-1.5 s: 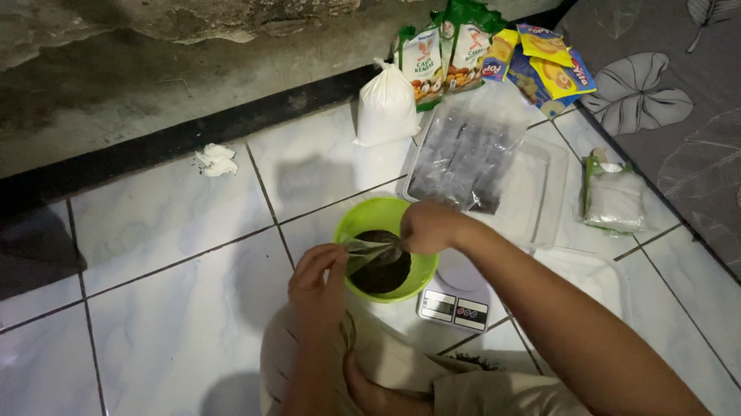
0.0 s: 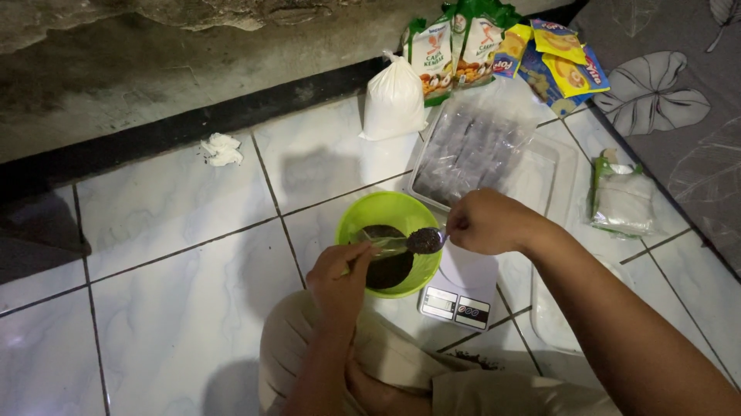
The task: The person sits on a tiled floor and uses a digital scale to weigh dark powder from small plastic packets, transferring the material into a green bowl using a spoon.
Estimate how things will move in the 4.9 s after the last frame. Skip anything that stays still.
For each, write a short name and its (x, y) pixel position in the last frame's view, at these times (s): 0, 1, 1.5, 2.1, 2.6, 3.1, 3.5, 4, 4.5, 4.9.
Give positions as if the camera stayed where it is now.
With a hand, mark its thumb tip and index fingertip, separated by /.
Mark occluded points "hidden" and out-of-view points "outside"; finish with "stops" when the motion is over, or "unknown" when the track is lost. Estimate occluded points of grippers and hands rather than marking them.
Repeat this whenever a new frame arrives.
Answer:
metal spoon: (440, 235) (411, 239) (415, 207) (403, 228) (396, 242) stops
small plastic packet of dark powder: (380, 246) (381, 246) (369, 244) (378, 245) (411, 262) (463, 296) (486, 314) (492, 334) (500, 335) (516, 284)
left hand: (370, 245)/(366, 241) (389, 251)/(387, 246) (361, 243)/(353, 238) (361, 250)/(359, 247) (404, 264)/(388, 264) (453, 297)/(436, 289) (461, 300)/(463, 305) (426, 319)/(476, 296) (495, 340)/(487, 315) (433, 343)/(426, 322)
right hand: (447, 234)/(455, 240) (426, 237)/(436, 242) (427, 214)/(431, 229) (405, 242)/(400, 242) (430, 257)/(414, 244) (482, 296)/(492, 245) (532, 307)/(519, 285) (535, 331)/(526, 320) (538, 335)/(529, 316) (529, 274)/(525, 273)

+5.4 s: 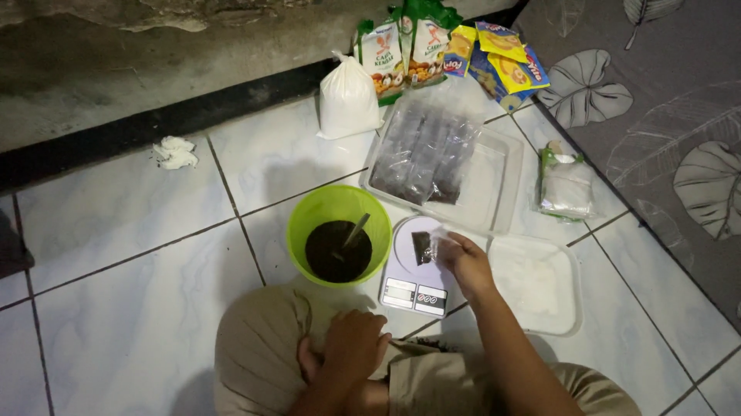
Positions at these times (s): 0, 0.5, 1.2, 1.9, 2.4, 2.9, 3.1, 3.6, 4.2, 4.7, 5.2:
small plastic packet of dark powder: (427, 246) (431, 247) (431, 247) (431, 247) (428, 244) (436, 283) (428, 277) (384, 253) stops
left hand: (390, 336)/(381, 328) (389, 335)/(378, 330) (387, 337)/(379, 329) (388, 336)/(380, 328) (389, 335)/(379, 329) (433, 307)/(417, 261) (418, 280)/(417, 269) (380, 264)/(388, 255) stops
right hand: (447, 247)/(448, 234) (489, 271)/(487, 251) (499, 284)/(492, 266) (474, 268)/(478, 257) (451, 242)/(448, 241) (454, 260)/(435, 246) (423, 243)/(409, 229) (374, 228)/(362, 230) (355, 234)/(354, 240) (359, 234)/(354, 239) (368, 225)/(357, 235)

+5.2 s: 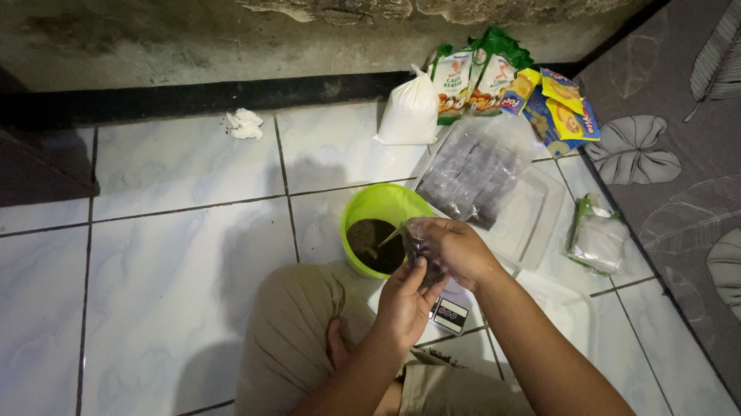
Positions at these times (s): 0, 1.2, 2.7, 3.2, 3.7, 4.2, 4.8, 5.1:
small plastic packet of dark powder: (425, 253) (441, 252) (460, 264) stops
left hand: (422, 261)/(430, 255) (425, 261)/(416, 235) (406, 328)/(404, 315) stops
right hand: (422, 221)/(408, 228) (463, 252)/(461, 218) (522, 290)/(521, 278) (504, 341)/(495, 331) (502, 337)/(486, 325) stops

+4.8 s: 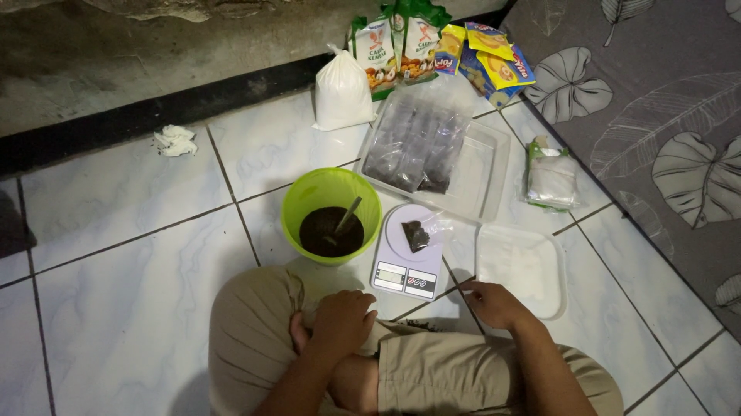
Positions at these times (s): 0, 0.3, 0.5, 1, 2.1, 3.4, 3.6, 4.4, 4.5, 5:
small plastic packet of dark powder: (420, 235) (420, 235) (420, 235) (422, 231) (435, 174) (437, 166) stops
empty clear plastic packet: hidden hidden hidden hidden hidden hidden hidden hidden (507, 279) (529, 257)
right hand: (471, 295)/(459, 288) (471, 296)/(458, 288) (467, 285)/(462, 278) (437, 225)/(453, 225) (447, 169)/(447, 164) (423, 189)/(418, 200) (431, 197)/(428, 191) (502, 263)/(516, 265) (497, 265)/(511, 264) (541, 257)/(543, 256)

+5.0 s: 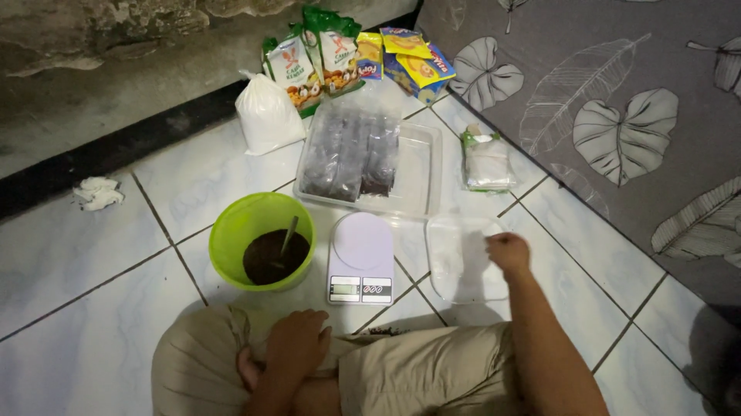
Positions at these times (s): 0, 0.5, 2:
empty clear plastic packet: (477, 245) (388, 290) (348, 335)
left hand: (329, 330)/(325, 318) (365, 317)/(367, 311) (358, 347)/(343, 303)
right hand: (488, 243)/(490, 242) (413, 301)/(414, 278) (349, 354)/(357, 359)

